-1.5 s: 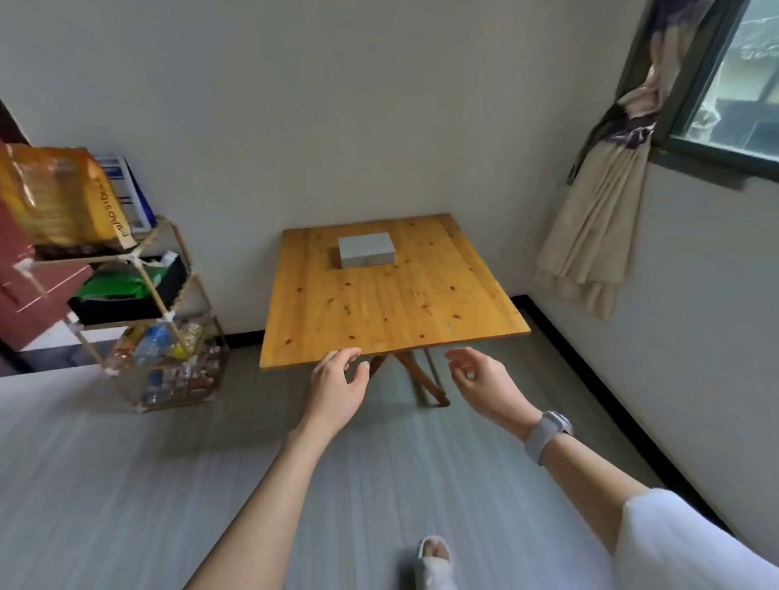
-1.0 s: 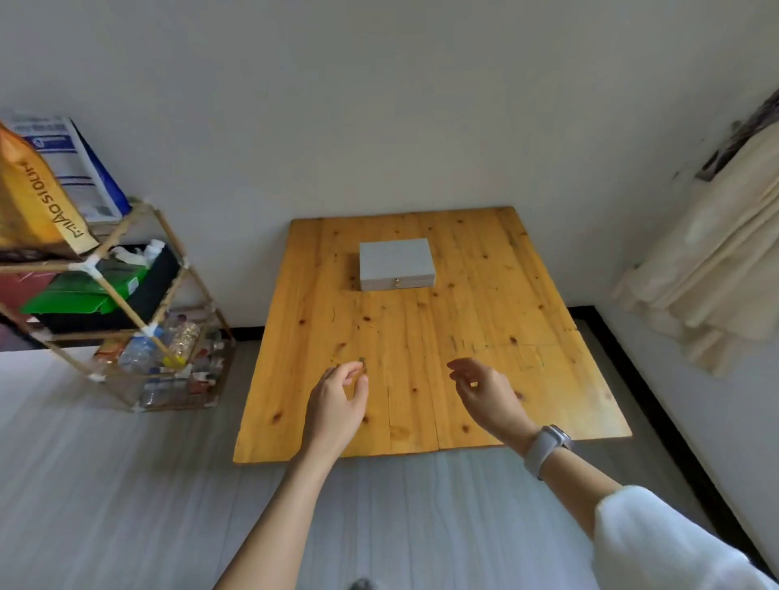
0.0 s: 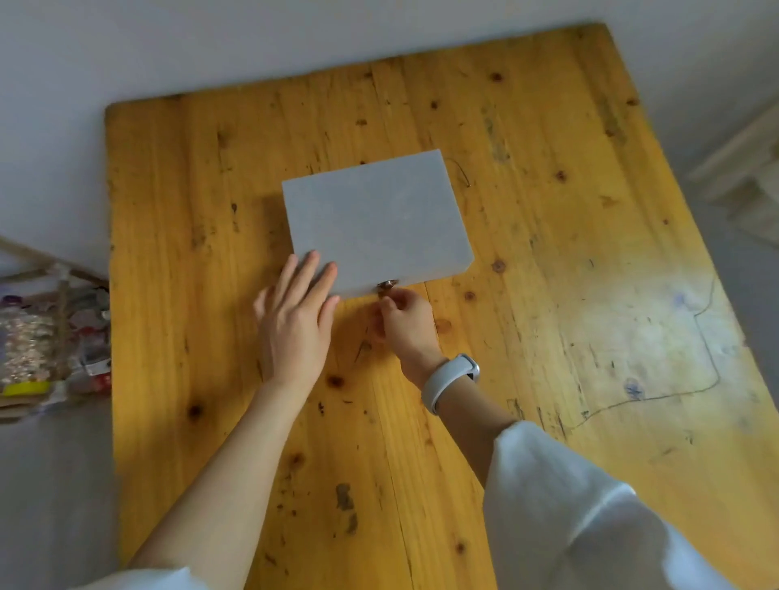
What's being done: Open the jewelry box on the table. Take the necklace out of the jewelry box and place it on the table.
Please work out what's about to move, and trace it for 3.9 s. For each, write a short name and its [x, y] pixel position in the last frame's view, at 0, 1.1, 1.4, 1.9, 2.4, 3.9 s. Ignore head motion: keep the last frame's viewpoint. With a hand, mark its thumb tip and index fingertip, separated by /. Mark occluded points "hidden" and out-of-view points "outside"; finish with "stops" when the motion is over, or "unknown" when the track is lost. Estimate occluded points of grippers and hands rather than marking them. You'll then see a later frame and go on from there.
grey jewelry box: [377, 224] [378, 227] [378, 216] [364, 177] stops
silver chain necklace with small bead pendant: hidden hidden hidden [282, 103] [282, 103] [226, 36]
left hand: [336, 294]/[331, 269] [329, 291]/[298, 267] [278, 213]/[271, 196] [230, 70]/[244, 79] [242, 71]/[225, 35] [252, 88]/[257, 52]
right hand: [387, 298]/[380, 293] [451, 267]/[460, 234] [467, 188]/[464, 156] [440, 76]/[456, 15] [415, 75]/[418, 40] outside

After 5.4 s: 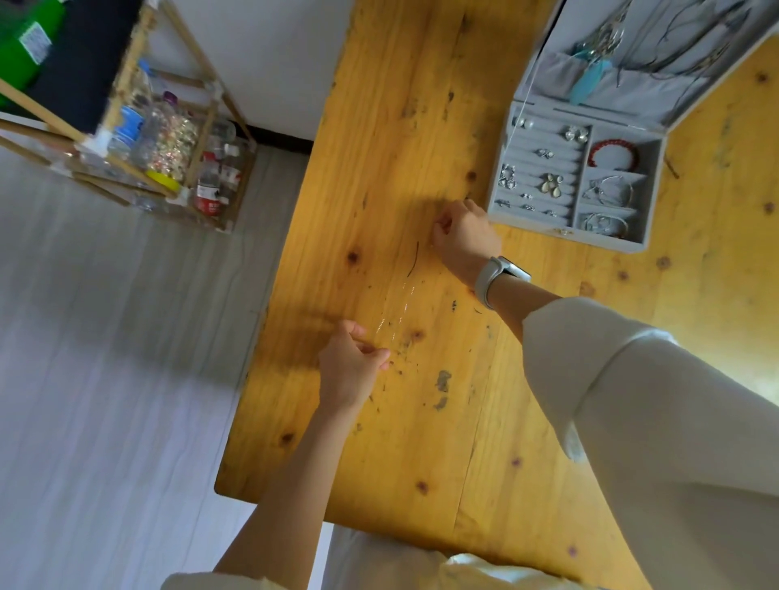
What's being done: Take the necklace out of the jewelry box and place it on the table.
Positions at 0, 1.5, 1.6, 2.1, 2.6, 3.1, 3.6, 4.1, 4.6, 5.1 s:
silver chain necklace with small bead pendant: [399, 304] [405, 288] stops
turquoise feather earrings: [595, 58] [595, 58] [595, 58] [594, 52] [592, 46] [593, 51] [615, 34] [574, 205] [464, 327] [485, 325]
left hand: [386, 349]/[367, 332] [494, 129]/[493, 104] [532, 80]/[543, 24] [549, 41]/outside [549, 40]/outside [548, 33]/outside [551, 34]/outside [531, 87]/[545, 17] [448, 339]/[453, 313] [504, 327]/[495, 293]
right hand: [446, 221]/[443, 219] [597, 83]/[581, 71] [641, 33]/[632, 27] [625, 7]/[619, 20] [644, 4]/[631, 16] outside/[628, 7] outside [597, 177]/[610, 180] [483, 297]/[479, 302] [508, 292]/[511, 297]

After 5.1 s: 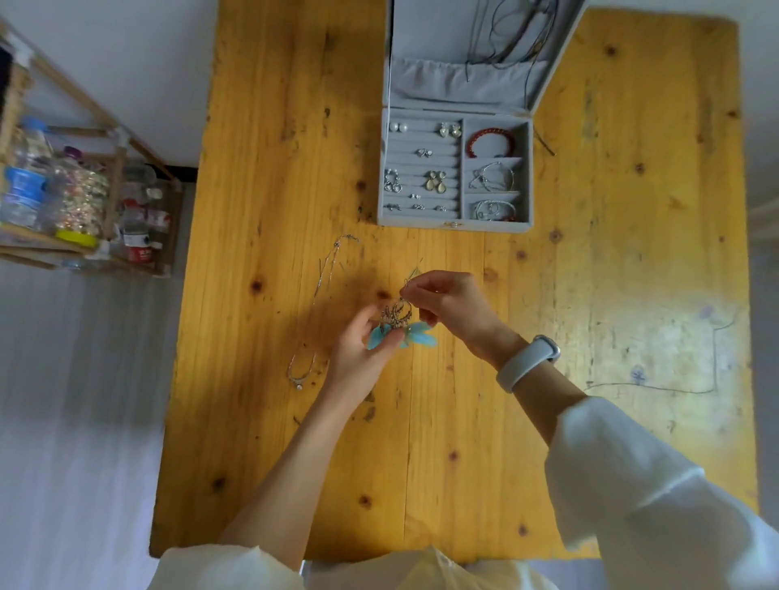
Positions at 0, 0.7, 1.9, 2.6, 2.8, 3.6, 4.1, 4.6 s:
turquoise feather earrings: [398, 328] [389, 348] stops
thin silver necklace with round pendant: hidden hidden hidden [483, 23] outside [537, 195] [501, 341] [467, 344]
left hand: [406, 328]/[392, 297] [376, 358]/[348, 330] [418, 50]/outside [421, 48]/outside [426, 41]/outside [494, 258]/[505, 253] [453, 373]/[458, 372] [454, 395]/[450, 402]
right hand: [403, 293]/[403, 299] [401, 303]/[392, 295] [502, 1]/[499, 12] outside outside [605, 120]/[614, 117] [557, 307]/[557, 309] [492, 275]/[482, 264]

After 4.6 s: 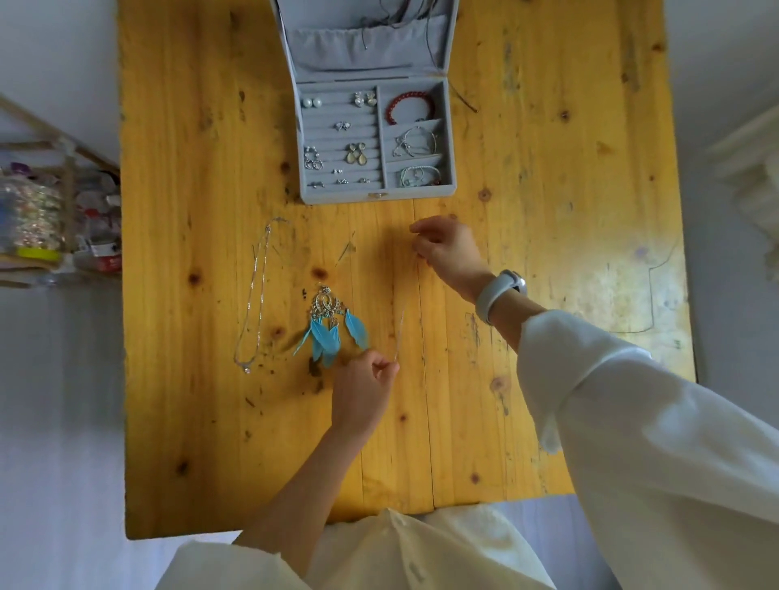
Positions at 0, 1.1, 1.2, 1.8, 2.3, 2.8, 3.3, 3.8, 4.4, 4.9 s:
thin silver necklace with round pendant: [403, 310] [381, 294] stops
brown cord necklace with white disc pendant: [387, 16] [387, 16] [387, 16] [395, 4] outside outside [452, 283] [437, 289] stops
dark red braided cord necklace: [419, 11] [419, 11] [419, 11] [419, 11] [419, 11] [419, 11] [419, 11] [419, 11] [419, 11] outside
left hand: [395, 361]/[392, 368] [352, 184]/[348, 168] [346, 122]/[339, 92] [318, 14]/outside [318, 21]/outside [446, 52]/outside [427, 337]/[424, 327] [430, 354]/[425, 345] [394, 252]/[386, 236] outside
right hand: [419, 240]/[410, 231] [399, 127]/[387, 121] [420, 67]/[406, 56] outside outside outside [488, 224]/[477, 216] [451, 224]/[439, 219] [451, 149]/[441, 151] outside

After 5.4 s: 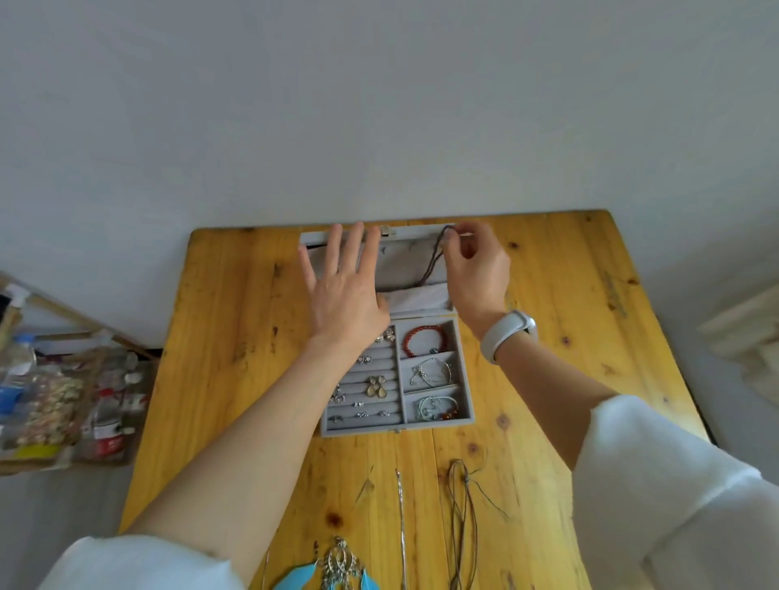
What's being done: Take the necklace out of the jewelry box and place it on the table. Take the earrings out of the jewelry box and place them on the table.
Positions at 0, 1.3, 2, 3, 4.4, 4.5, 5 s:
dark red braided cord necklace: [438, 253] [634, 565] [555, 571] [507, 583] stops
pair of white pearl earrings: [338, 342] [338, 342] [338, 342] [338, 342] [324, 540] outside outside
left hand: [378, 289]/[371, 220] outside outside [459, 553]/[449, 517] [259, 539]/[258, 510] outside/[233, 583] outside
right hand: [454, 230]/[451, 233] [675, 526]/[684, 541] [578, 467]/[575, 475] [493, 432]/[485, 414] [327, 536]/[331, 529] outside outside

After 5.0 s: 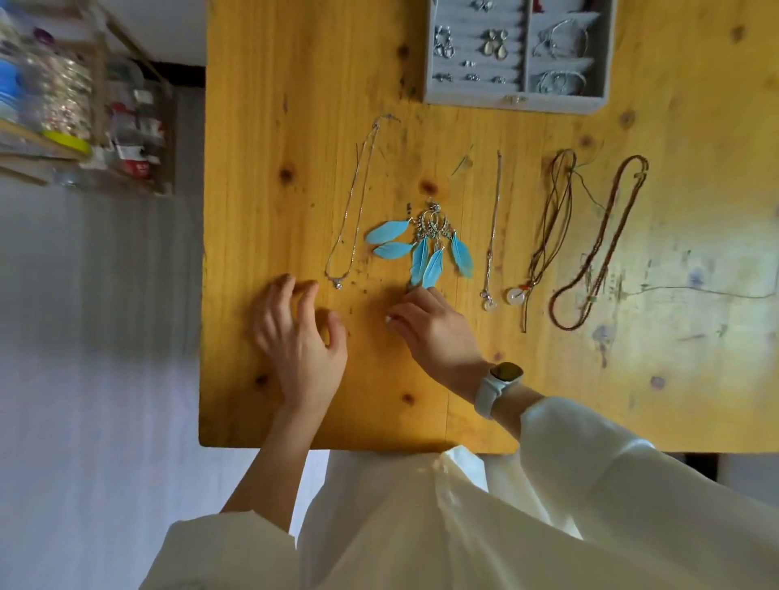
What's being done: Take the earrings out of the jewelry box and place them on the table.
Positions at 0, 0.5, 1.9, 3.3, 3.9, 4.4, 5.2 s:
pair of white pearl earrings: [389, 320] [401, 328] [397, 339] stops
pair of gold and pearl earrings: outside outside outside [435, 336] stops
pair of small silver stud earrings: [482, 5] [482, 5] [482, 5] [482, 5] [482, 5] [485, 5] [497, 114]
left hand: [332, 312]/[316, 289] [341, 271]/[326, 247] [446, 74]/[427, 27] [383, 320]/[387, 292] [412, 209]/[410, 192] [438, 83]/[428, 44] [421, 121]/[406, 95]
right hand: [390, 317]/[391, 314] [406, 306]/[398, 307] outside [438, 336]/[438, 328] [474, 242]/[465, 225] [497, 9]/outside [503, 113]/[499, 110]

